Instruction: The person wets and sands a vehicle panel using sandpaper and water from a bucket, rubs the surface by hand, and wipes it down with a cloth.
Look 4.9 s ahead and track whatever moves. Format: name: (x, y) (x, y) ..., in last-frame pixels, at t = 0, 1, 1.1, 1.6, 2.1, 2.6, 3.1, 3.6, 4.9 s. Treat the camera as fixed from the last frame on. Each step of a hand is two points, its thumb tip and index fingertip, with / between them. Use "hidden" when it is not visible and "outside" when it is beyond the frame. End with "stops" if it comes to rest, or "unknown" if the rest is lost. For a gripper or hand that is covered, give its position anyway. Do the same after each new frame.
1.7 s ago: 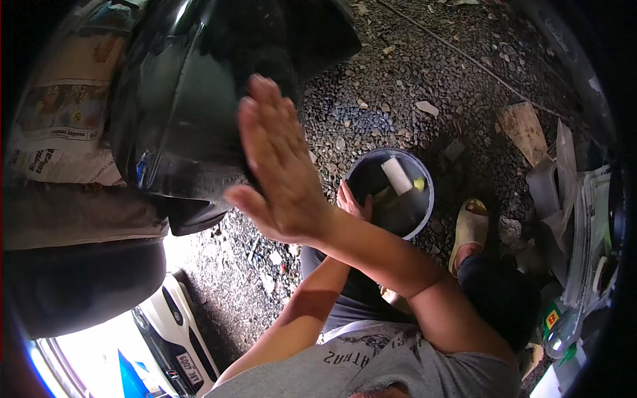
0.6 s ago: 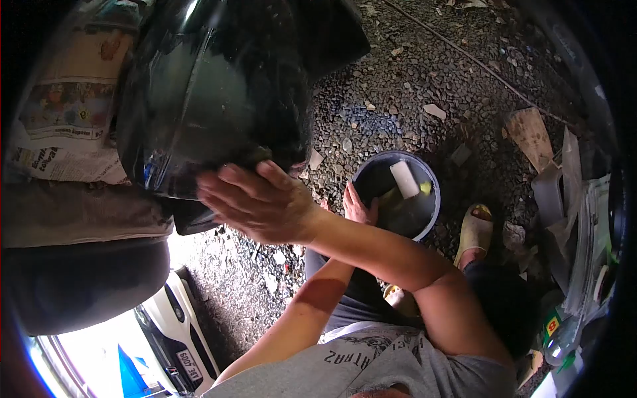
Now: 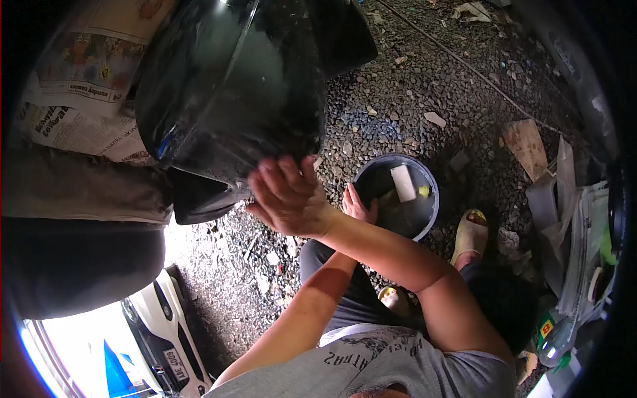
dark sandpaper sheet: hidden hidden hidden hidden (323, 168) (318, 182) hidden hidden hidden
right hand: (246, 211)/(245, 174) (295, 186)/(329, 151) (317, 175)/(351, 146) (314, 153)/(334, 136) (361, 148)/(330, 136) (335, 165)/(328, 146) (327, 127)/(327, 120) (339, 100)/(324, 96) (279, 208)/(261, 196)

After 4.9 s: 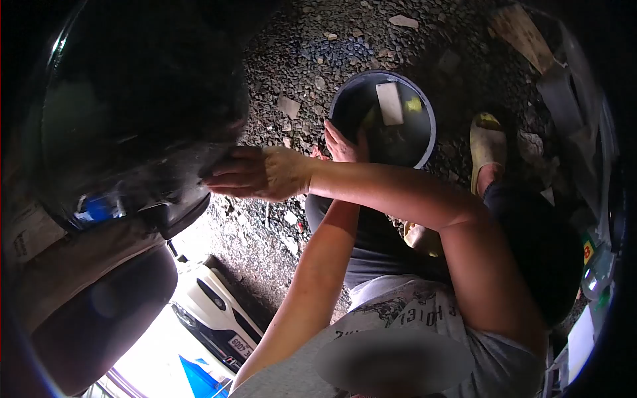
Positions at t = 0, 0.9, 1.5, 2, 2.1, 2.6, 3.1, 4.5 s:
left hand: (360, 129)/(323, 121) (359, 130)/(323, 122) (360, 130)/(322, 121) (358, 129)/(322, 123) (359, 130)/(323, 123) (367, 130)/(329, 121) (368, 131)/(328, 121) (365, 135)/(352, 116)
right hand: (234, 190)/(207, 189) (157, 211)/(122, 208) (224, 191)/(197, 192) (216, 193)/(184, 191) (161, 202)/(113, 179) (51, 185)/(48, 74) (189, 40)/(199, 6) (337, 73)/(336, 81)

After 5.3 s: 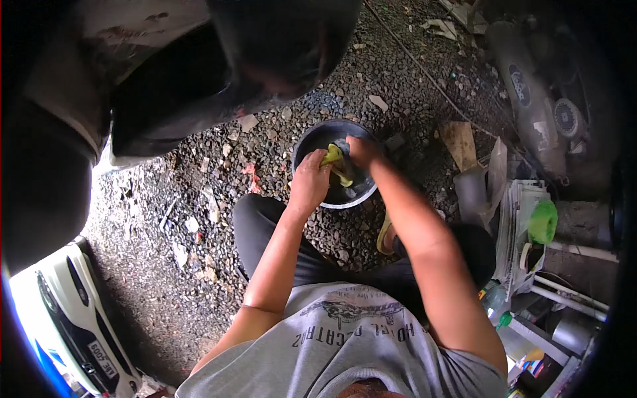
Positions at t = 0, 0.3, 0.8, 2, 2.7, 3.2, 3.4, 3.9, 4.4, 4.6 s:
yellow and gray cloth: (336, 162) (329, 156) (326, 150) (328, 173) (339, 157) (350, 151) (347, 151) (331, 143) (407, 185) (364, 150)
dark sandpaper sheet: (343, 147) (356, 136) (368, 150) hidden hidden hidden hidden hidden (280, 219) (280, 219)
left hand: (326, 162)/(324, 151) (323, 162)/(324, 153) (320, 159)/(321, 147) (315, 146)/(329, 153) (334, 163)/(346, 159) (363, 163)/(361, 169) (361, 167)/(343, 165) (342, 159)/(342, 158) (368, 227)/(402, 211) (373, 170)/(371, 165)
right hand: (349, 146)/(348, 144) (368, 131)/(359, 127) (378, 146)/(375, 142) (333, 181)/(320, 182) (335, 143)/(319, 137) (323, 142)/(322, 141) (326, 138)/(326, 139) (321, 133)/(311, 132) (372, 177)/(344, 160) (316, 135)/(315, 127)

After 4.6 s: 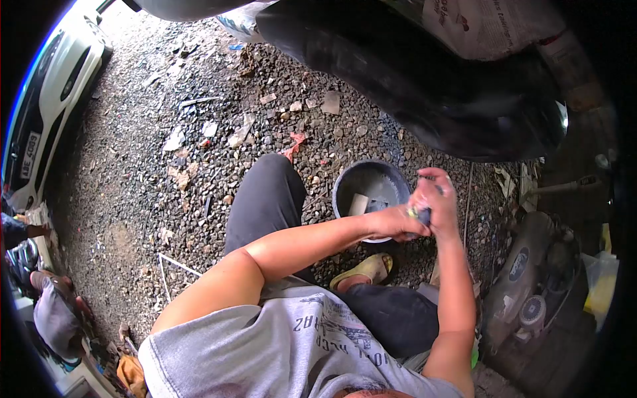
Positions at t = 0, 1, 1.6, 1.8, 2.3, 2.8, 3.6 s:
yellow and gray cloth: (421, 214) (385, 191) (366, 167) (379, 174) (362, 204) (317, 150) (400, 61)
left hand: (426, 232)/(424, 228) (384, 186)/(386, 182) (349, 141)/(379, 145) (344, 137)/(367, 137) (361, 205)/(374, 202) (355, 174)/(353, 137) (414, 58)/(425, 42)
right hand: (421, 180)/(420, 173) (397, 193)/(395, 178) (385, 193)/(388, 176) (426, 183)/(421, 173) (342, 264)/(333, 242) (419, 180)/(421, 176) (411, 186)/(416, 177)

